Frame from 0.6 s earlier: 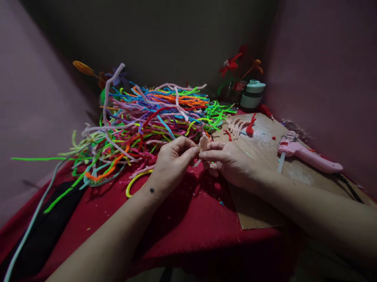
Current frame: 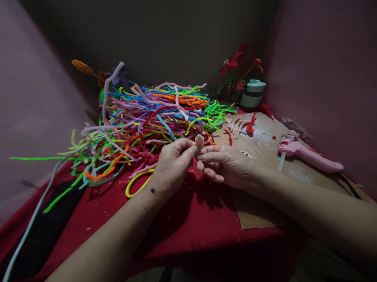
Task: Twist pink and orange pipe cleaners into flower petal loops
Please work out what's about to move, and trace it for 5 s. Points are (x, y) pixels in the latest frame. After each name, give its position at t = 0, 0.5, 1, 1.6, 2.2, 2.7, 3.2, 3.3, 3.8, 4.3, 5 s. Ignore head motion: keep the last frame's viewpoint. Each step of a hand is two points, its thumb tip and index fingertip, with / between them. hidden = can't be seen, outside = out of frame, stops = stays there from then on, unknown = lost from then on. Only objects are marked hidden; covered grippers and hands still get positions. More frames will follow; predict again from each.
pale pink pipe cleaner petal loop: (200, 143) (199, 145) (201, 147) (206, 154) (203, 150) stops
left hand: (204, 144)/(200, 156) (200, 147)/(198, 156) (208, 152)/(204, 162) (213, 158)/(202, 172) (205, 156)/(207, 164) (202, 153)/(202, 160) (199, 152)/(197, 161) (199, 152)/(198, 160) (203, 158)/(201, 158) (205, 155)/(201, 162) (206, 152)/(199, 162)
right hand: (199, 160)/(200, 161) (195, 161)/(203, 162) (202, 145)/(202, 149) (205, 144)/(209, 151) (200, 148)/(204, 155) (203, 143)/(209, 154) (201, 155)/(204, 159) (202, 156)/(204, 160) (201, 150)/(206, 159) (203, 144)/(212, 156) (202, 147)/(203, 156)

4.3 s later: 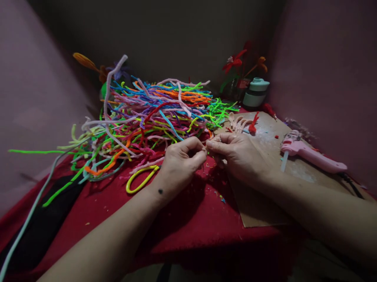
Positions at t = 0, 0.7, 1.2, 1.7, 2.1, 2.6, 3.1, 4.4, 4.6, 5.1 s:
left hand: (207, 152)/(204, 159) (209, 149)/(202, 159) (209, 156)/(207, 165) (212, 153)/(202, 164) (213, 155)/(204, 164) (209, 157)/(204, 165) (208, 150)/(198, 159) (204, 150)/(202, 153) (207, 150)/(203, 148) (207, 147)/(203, 147)
right hand: (206, 140)/(215, 153) (205, 144)/(206, 152) (208, 140)/(213, 153) (207, 141)/(209, 149) (207, 139)/(214, 150) (201, 146)/(212, 153) (208, 139)/(210, 149) (202, 142)/(208, 151) (201, 144)/(210, 153) (204, 148)/(209, 152)

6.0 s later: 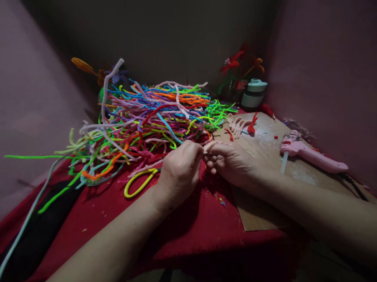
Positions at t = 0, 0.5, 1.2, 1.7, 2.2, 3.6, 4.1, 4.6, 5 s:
left hand: (200, 154)/(204, 157) (200, 155)/(203, 157) (206, 152)/(202, 156) (206, 150)/(203, 151) (206, 152)/(200, 149) (202, 157)/(201, 164) (206, 154)/(207, 165) (205, 151)/(203, 166) (206, 152)/(204, 168)
right hand: (207, 154)/(206, 153) (205, 157)/(206, 157) (206, 144)/(208, 149) (207, 145)/(208, 151) (202, 147)/(206, 152) (202, 146)/(209, 158) (200, 151)/(206, 161) (203, 145)/(204, 152) (203, 147)/(204, 151)

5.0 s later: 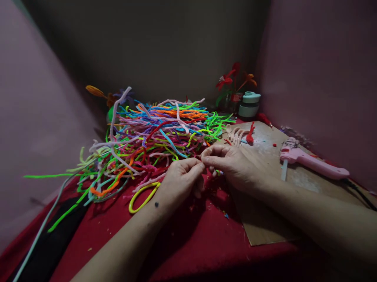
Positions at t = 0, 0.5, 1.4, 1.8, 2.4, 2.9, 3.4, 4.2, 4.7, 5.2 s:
pale pink pipe cleaner petal loop: (205, 154) (205, 158) (206, 153) (206, 154) (207, 154) (229, 117) (232, 130) (230, 134) (230, 134) hidden
left hand: (206, 164)/(205, 181) (208, 166)/(207, 186) (207, 163)/(209, 177) (208, 164)/(207, 173) (214, 172)/(212, 177) (233, 130)/(228, 131) (236, 133)/(235, 135) (152, 136)/(152, 135) (166, 159)/(164, 147) (163, 149)/(155, 135)
right hand: (203, 159)/(204, 164) (204, 159)/(202, 165) (202, 153)/(204, 162) (202, 157)/(206, 160) (206, 154)/(207, 162) (205, 208)/(224, 210) (198, 213)/(204, 218) (202, 211)/(218, 211) (195, 212)/(215, 218) (193, 163)/(190, 164)

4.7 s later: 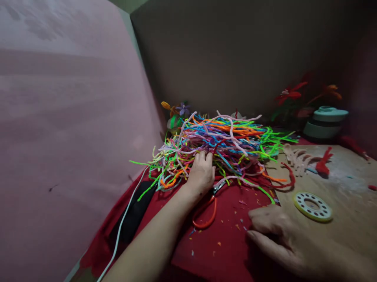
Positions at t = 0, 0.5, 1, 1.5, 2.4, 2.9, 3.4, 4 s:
pile of multicolored pipe cleaners: (211, 146) (211, 146) (204, 145) (204, 140) (203, 142) stops
left hand: (214, 167)/(214, 156) (216, 159)/(210, 145) (176, 142)/(181, 142) (191, 146)/(183, 139) (192, 168)/(192, 146) (193, 167)/(195, 148) (198, 168)/(200, 157) (196, 164)/(198, 157)
right hand: (249, 231)/(273, 247) (256, 184)/(251, 184) (224, 140)/(219, 128) (227, 127)/(222, 121) (231, 128)/(226, 127) (231, 130)/(227, 129) (229, 135)/(227, 132) (229, 134)/(228, 132)

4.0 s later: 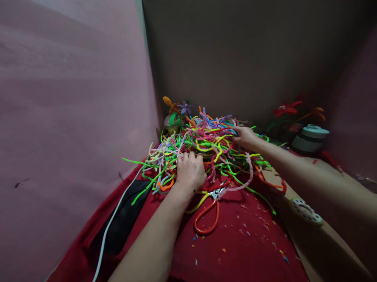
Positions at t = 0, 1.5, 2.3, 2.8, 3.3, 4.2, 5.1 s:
pair of long light pink pipe cleaners: hidden (243, 135) (218, 147) (232, 114) (233, 101) (236, 79) (280, 77)
left hand: (198, 165)/(199, 158) (210, 168)/(213, 152) stops
right hand: (230, 139)/(229, 136) (236, 143)/(230, 144) (222, 159)/(216, 152) (238, 117)/(230, 119) unknown

